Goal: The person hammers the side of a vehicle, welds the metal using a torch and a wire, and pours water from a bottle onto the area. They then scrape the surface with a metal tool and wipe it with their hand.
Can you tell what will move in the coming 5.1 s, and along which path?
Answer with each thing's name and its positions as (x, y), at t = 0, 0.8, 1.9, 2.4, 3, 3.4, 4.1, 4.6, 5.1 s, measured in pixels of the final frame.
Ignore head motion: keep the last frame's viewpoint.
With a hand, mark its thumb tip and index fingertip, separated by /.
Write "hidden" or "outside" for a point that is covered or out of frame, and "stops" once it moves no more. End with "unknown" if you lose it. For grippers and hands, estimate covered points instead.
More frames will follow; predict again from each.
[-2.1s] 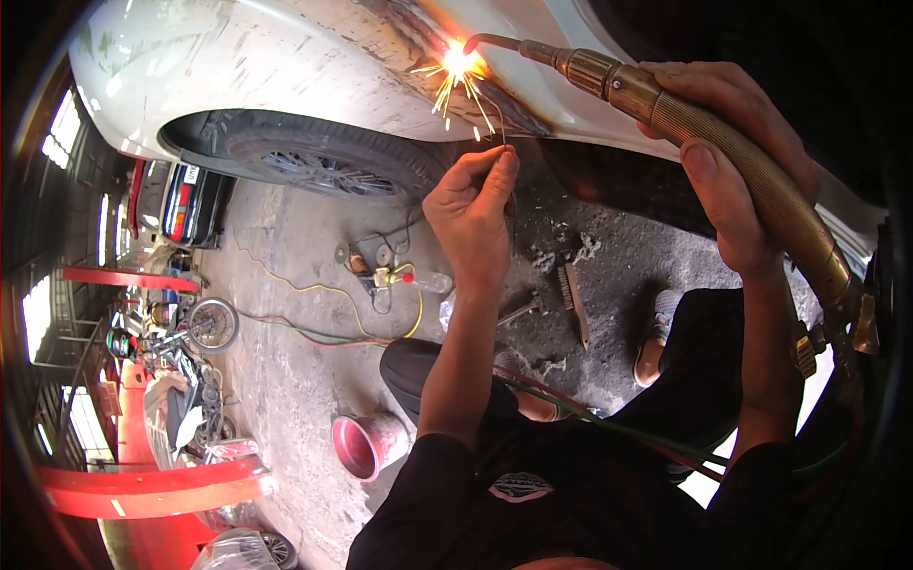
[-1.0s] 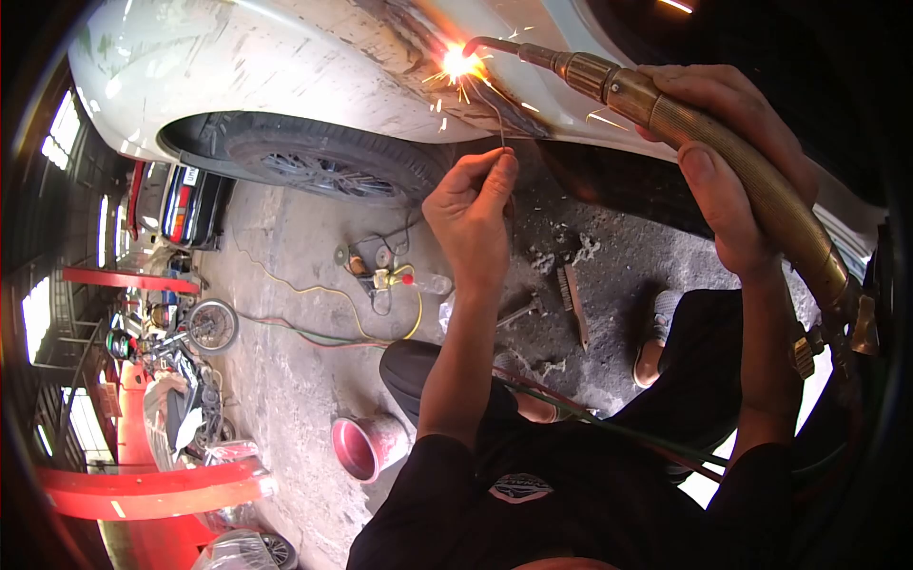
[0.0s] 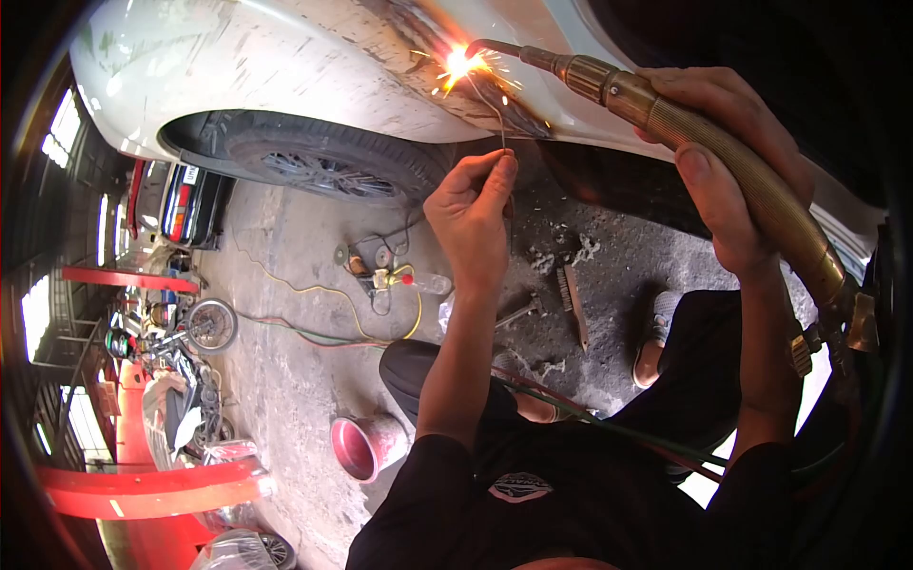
brass welding torch: (671, 121) (668, 120) (614, 187) (499, 272) (374, 295) (369, 298) (441, 252) (471, 237) (462, 281)
thin welding filler wire: (504, 138) (534, 153) (519, 226) hidden hidden hidden hidden hidden hidden
clear plastic water bottle with red cap: (429, 284) (429, 284) (429, 284) (429, 284) (429, 284) (429, 284) (429, 284) (423, 281) (300, 269)
left hand: (507, 154)/(508, 149) (536, 172)/(535, 168) (523, 243)/(520, 238) (458, 271)/(473, 258) (310, 281)/(335, 274) (330, 283)/(350, 269) (492, 283)/(487, 281) (433, 273)/(415, 278) (291, 258)/(299, 239)
right hand: (696, 148)/(668, 75) (688, 146)/(663, 78) (640, 207)/(605, 146) (485, 268)/(477, 243) (417, 399)/(415, 378) (434, 342)/(426, 296) (489, 310)/(497, 282) (514, 294)/(525, 263) (523, 339)/(530, 317)

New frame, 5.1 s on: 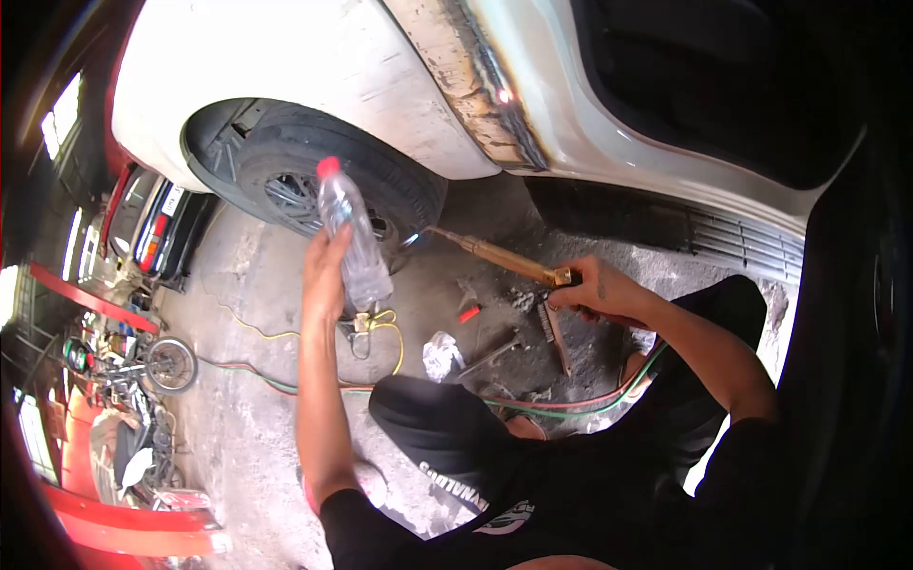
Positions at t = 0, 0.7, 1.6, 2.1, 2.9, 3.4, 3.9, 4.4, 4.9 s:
clear plastic water bottle with red cap: (352, 235) (576, 19) outside (540, 6) outside outside (530, 12) (527, 13) (543, 36)
left hand: (345, 224)/(348, 215) outside outside (474, 0)/outside outside outside (477, 10)/outside (463, 13)/outside (485, 32)/(521, 16)
right hand: (555, 299)/(554, 288) (552, 307)/(555, 305) (561, 312)/(563, 313) (563, 318)/(560, 311) (562, 314)/(558, 303) (564, 315)/(559, 303) (563, 318)/(560, 313) stops

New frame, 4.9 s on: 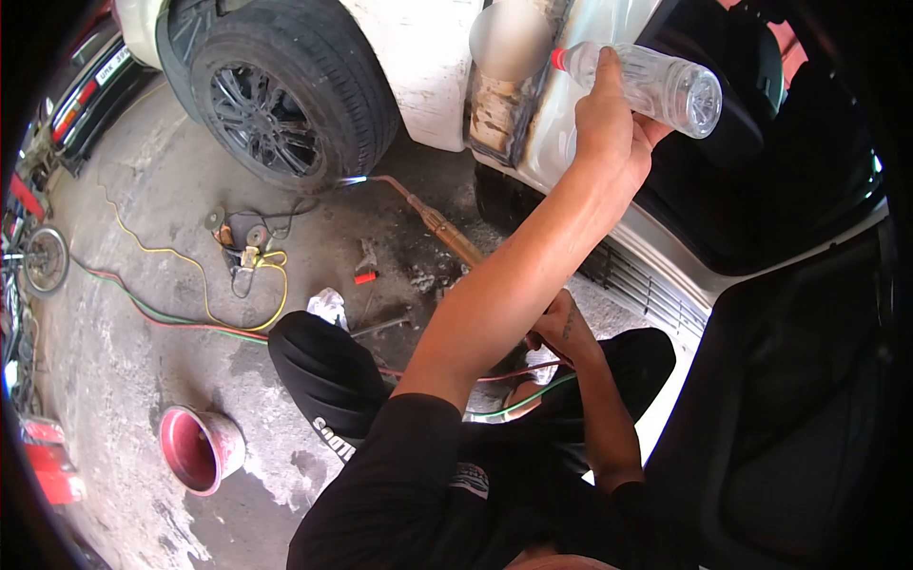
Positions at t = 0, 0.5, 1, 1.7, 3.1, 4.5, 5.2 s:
brass welding torch: (452, 238) (455, 249) (453, 248) (451, 240) (455, 249) (451, 230) (405, 235)
clear plastic water bottle with red cap: (642, 84) (639, 113) (641, 121) (678, 62) (649, 121) (333, 248) (340, 265)
left hand: (603, 49)/(627, 55) (609, 75)/(629, 83) (612, 82)/(633, 89) (642, 16)/(677, 38) (621, 74)/(644, 83) (355, 245)/(328, 240) (355, 255)/(357, 260)
right hand: (517, 311)/(512, 308) (518, 313)/(508, 310) (515, 313)/(508, 313) (513, 314)/(509, 313) (511, 318)/(505, 310) (478, 270)/(477, 257) (427, 274)/(427, 261)

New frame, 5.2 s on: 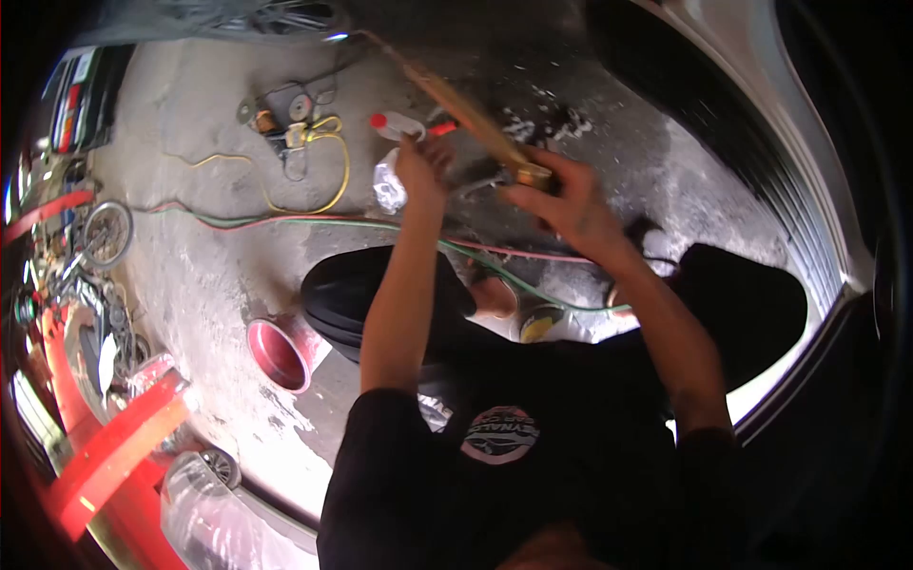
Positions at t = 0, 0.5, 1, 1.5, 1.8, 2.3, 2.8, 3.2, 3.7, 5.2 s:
brass welding torch: (468, 117) (369, 172) (360, 169) (369, 176) (340, 174) (321, 190) (349, 147) (337, 175) (356, 156) (362, 146)
wooden-handled wire brush: (552, 184) (552, 184) (588, 199) (639, 81) (635, 17) (644, 33) hidden hidden outside hidden
left hand: (408, 128)/(417, 128) (371, 169)/(369, 153) (368, 169)/(367, 157) (370, 165)/(372, 154) (341, 168)/(343, 156) (321, 182)/(322, 173) (360, 142)/(353, 131) (354, 174)/(349, 163) (369, 157)/(366, 146) (381, 154)/(368, 136)
right hand: (511, 190)/(514, 154) (556, 199)/(570, 192) (595, 219)/(610, 216) (676, 136)/(683, 74) (681, 71)/(661, 16) (682, 78)/(675, 28) (758, 57)/(762, 15) unknown

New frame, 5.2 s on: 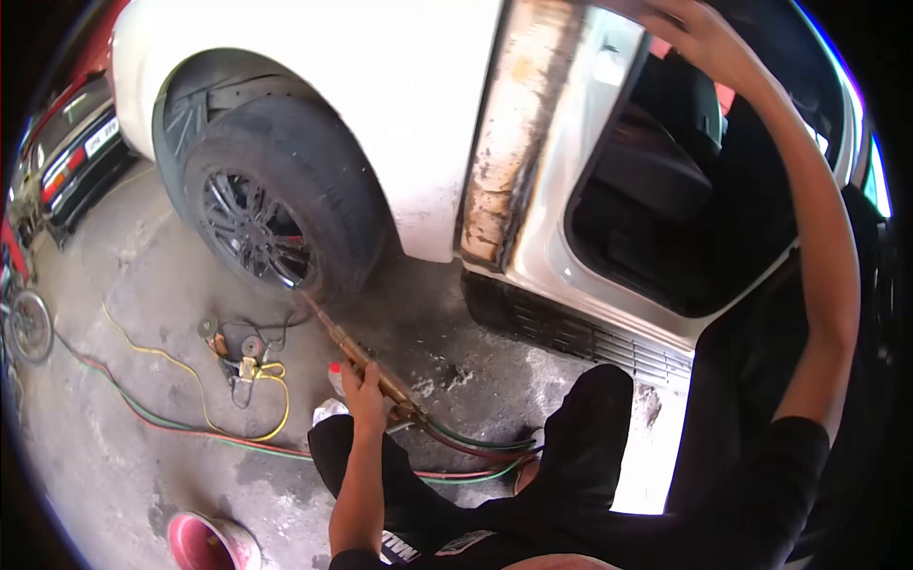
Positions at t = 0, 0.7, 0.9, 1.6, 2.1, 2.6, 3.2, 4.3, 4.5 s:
brass welding torch: (358, 358) (350, 358) (348, 356) (356, 355) (350, 353) (359, 361) (362, 364) (372, 369) (378, 368)
wooden-handled wire brush: (622, 6) outside outside outside (608, 11) (639, 55) (544, 186) (541, 244) (567, 162)
left hand: (371, 363)/(361, 353) (363, 357)/(355, 352) (359, 356)/(351, 350) (371, 355)/(362, 346) (363, 357)/(353, 346) (377, 364)/(366, 353) (377, 367)/(366, 357) (382, 372)/(373, 363) (386, 365)/(380, 359)
right hand: (657, 25)/(635, 5) outside (601, 6)/outside (620, 16)/outside (648, 33)/(642, 21) (634, 61)/(634, 46) (561, 214)/(563, 189) (561, 272)/(564, 246) (562, 195)/(564, 168)

